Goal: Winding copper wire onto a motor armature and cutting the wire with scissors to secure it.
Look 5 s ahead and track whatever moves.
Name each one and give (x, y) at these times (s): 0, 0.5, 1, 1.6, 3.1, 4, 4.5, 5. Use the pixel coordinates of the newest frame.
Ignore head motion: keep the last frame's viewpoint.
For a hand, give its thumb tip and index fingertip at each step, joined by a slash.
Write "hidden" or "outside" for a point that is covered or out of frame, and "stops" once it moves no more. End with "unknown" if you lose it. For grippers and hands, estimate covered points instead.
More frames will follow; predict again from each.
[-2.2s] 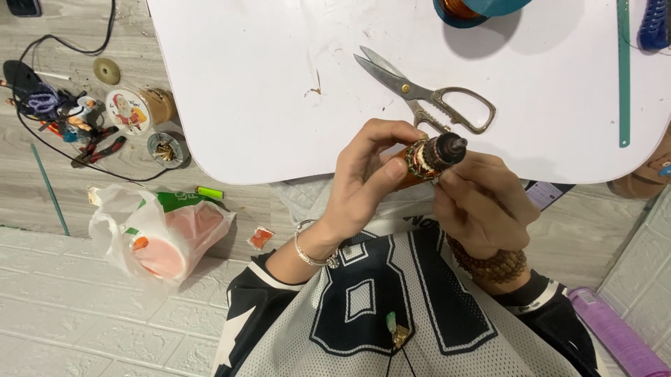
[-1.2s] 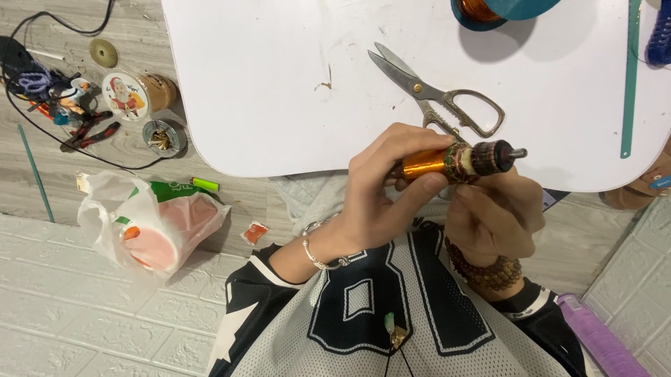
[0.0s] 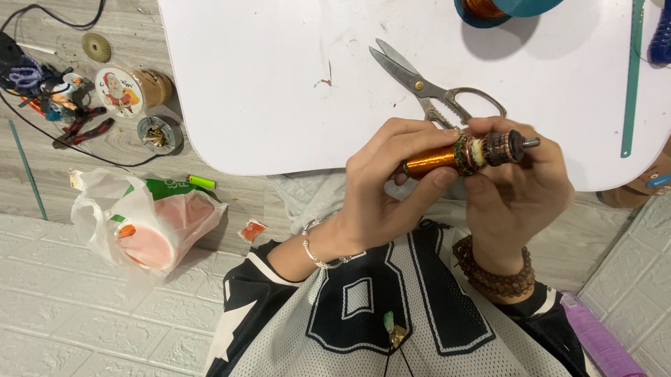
copper-wound motor armature: (453, 158) (453, 166) (462, 166) (456, 169) (451, 168) (444, 162) (451, 172) (458, 171)
left hand: (451, 172)/(449, 134) (453, 182)/(449, 141) (456, 184)/(458, 139) (451, 172)/(455, 146) (435, 163)/(472, 155) (431, 172)/(461, 158) (433, 178)/(466, 173) (442, 174)/(476, 168)
right hand: (477, 171)/(501, 135) (472, 177)/(490, 150) (468, 170)/(496, 153) (465, 185)/(492, 154) (460, 188)/(471, 183) (455, 188)/(459, 174) (466, 193)/(460, 190) (482, 196)/(468, 195)

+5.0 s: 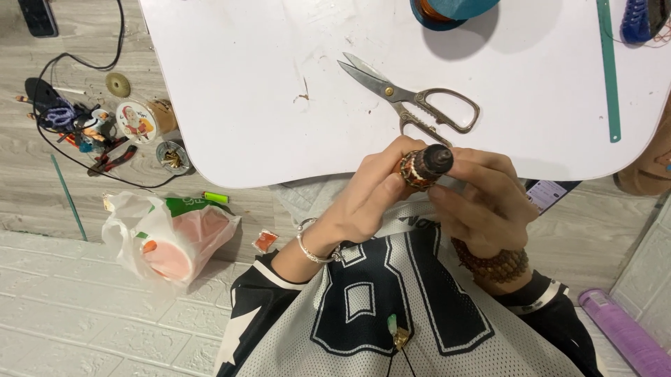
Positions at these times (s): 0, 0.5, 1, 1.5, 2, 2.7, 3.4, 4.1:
copper-wound motor armature: (419, 169) (414, 167) (430, 218) (428, 228) (422, 215) (417, 181) (416, 183) (419, 168)
left hand: (402, 172)/(439, 164) (411, 180)/(431, 143) (425, 240)/(424, 184) (421, 244)/(423, 192) (413, 190)/(433, 218) (423, 185)/(426, 170) (386, 167)/(423, 172) (414, 171)/(418, 151)
right hand: (444, 191)/(432, 190) (434, 187)/(425, 191) (496, 224)/(468, 211) (479, 256)/(462, 218) (452, 241)/(455, 204) (441, 199)/(436, 156) (449, 193)/(441, 163) (433, 188)/(448, 147)

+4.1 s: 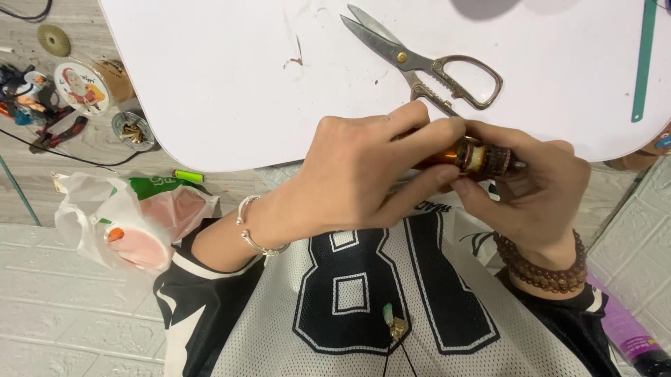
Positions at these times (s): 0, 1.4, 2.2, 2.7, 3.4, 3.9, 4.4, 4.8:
copper-wound motor armature: (446, 154) (469, 155) (458, 165) (462, 172) (462, 175) (457, 175) (450, 190) (437, 199)
left hand: (452, 161)/(455, 137) (458, 148)/(485, 129) (457, 164)/(478, 142) (457, 164)/(469, 151) (446, 167)/(464, 153) (438, 170)/(454, 155) (434, 184)/(459, 164) (430, 189)/(456, 176)
right hand: (454, 175)/(475, 128) (473, 168)/(498, 171) (462, 177)/(487, 179) (487, 192)/(493, 195) (488, 189)/(495, 195) (480, 190)/(496, 187) (469, 195)/(485, 188) (454, 202)/(481, 189)

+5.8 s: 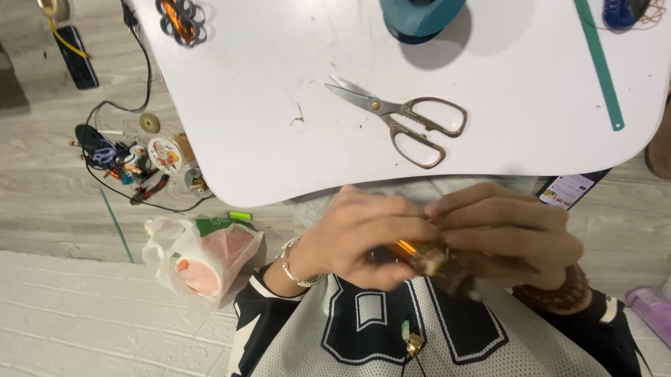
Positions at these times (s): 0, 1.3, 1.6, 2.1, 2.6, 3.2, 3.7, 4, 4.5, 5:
copper-wound motor armature: (421, 254) (402, 213) (400, 206) (411, 204) (417, 202) (423, 192) (409, 205) (406, 205) (410, 205) (419, 217)
left hand: (407, 271)/(432, 234) (400, 209)/(414, 200) (408, 224)/(409, 192) (407, 212)/(412, 177) (400, 213)/(407, 178) (403, 198)/(413, 186) (391, 212)/(392, 199) (401, 217)/(398, 198) (405, 218)/(400, 178) (402, 223)/(400, 197)
right hand: (451, 252)/(443, 235) (426, 248)/(427, 193) (425, 225)/(433, 187) (420, 220)/(440, 176) (426, 217)/(443, 171) (430, 205)/(436, 168) (422, 220)/(434, 186) (421, 227)/(433, 191) (420, 225)/(435, 181) (428, 227)/(433, 191)

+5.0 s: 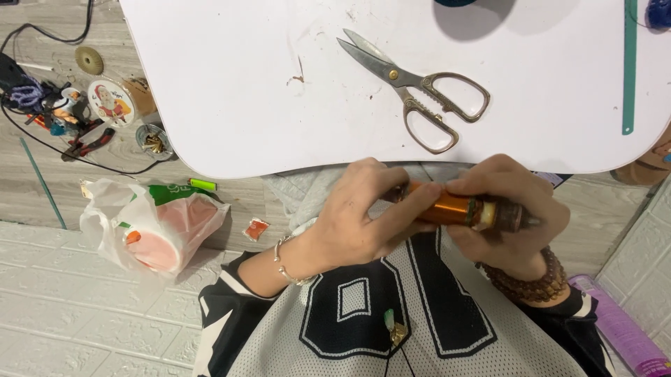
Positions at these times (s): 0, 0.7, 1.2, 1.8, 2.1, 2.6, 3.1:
copper-wound motor armature: (449, 207) (436, 213) (433, 220) (435, 219) (431, 214) (424, 206) (426, 211)
left hand: (430, 213)/(431, 184) (446, 234)/(438, 186) (451, 239)/(444, 188) (446, 234)/(442, 191) (432, 213)/(433, 200) (439, 210)/(438, 194) (440, 218)/(428, 193)
right hand: (455, 219)/(465, 179) (443, 222)/(460, 190) (452, 233)/(459, 201) (446, 225)/(470, 188) (454, 239)/(455, 186) (442, 227)/(455, 184) (440, 224)/(458, 179)

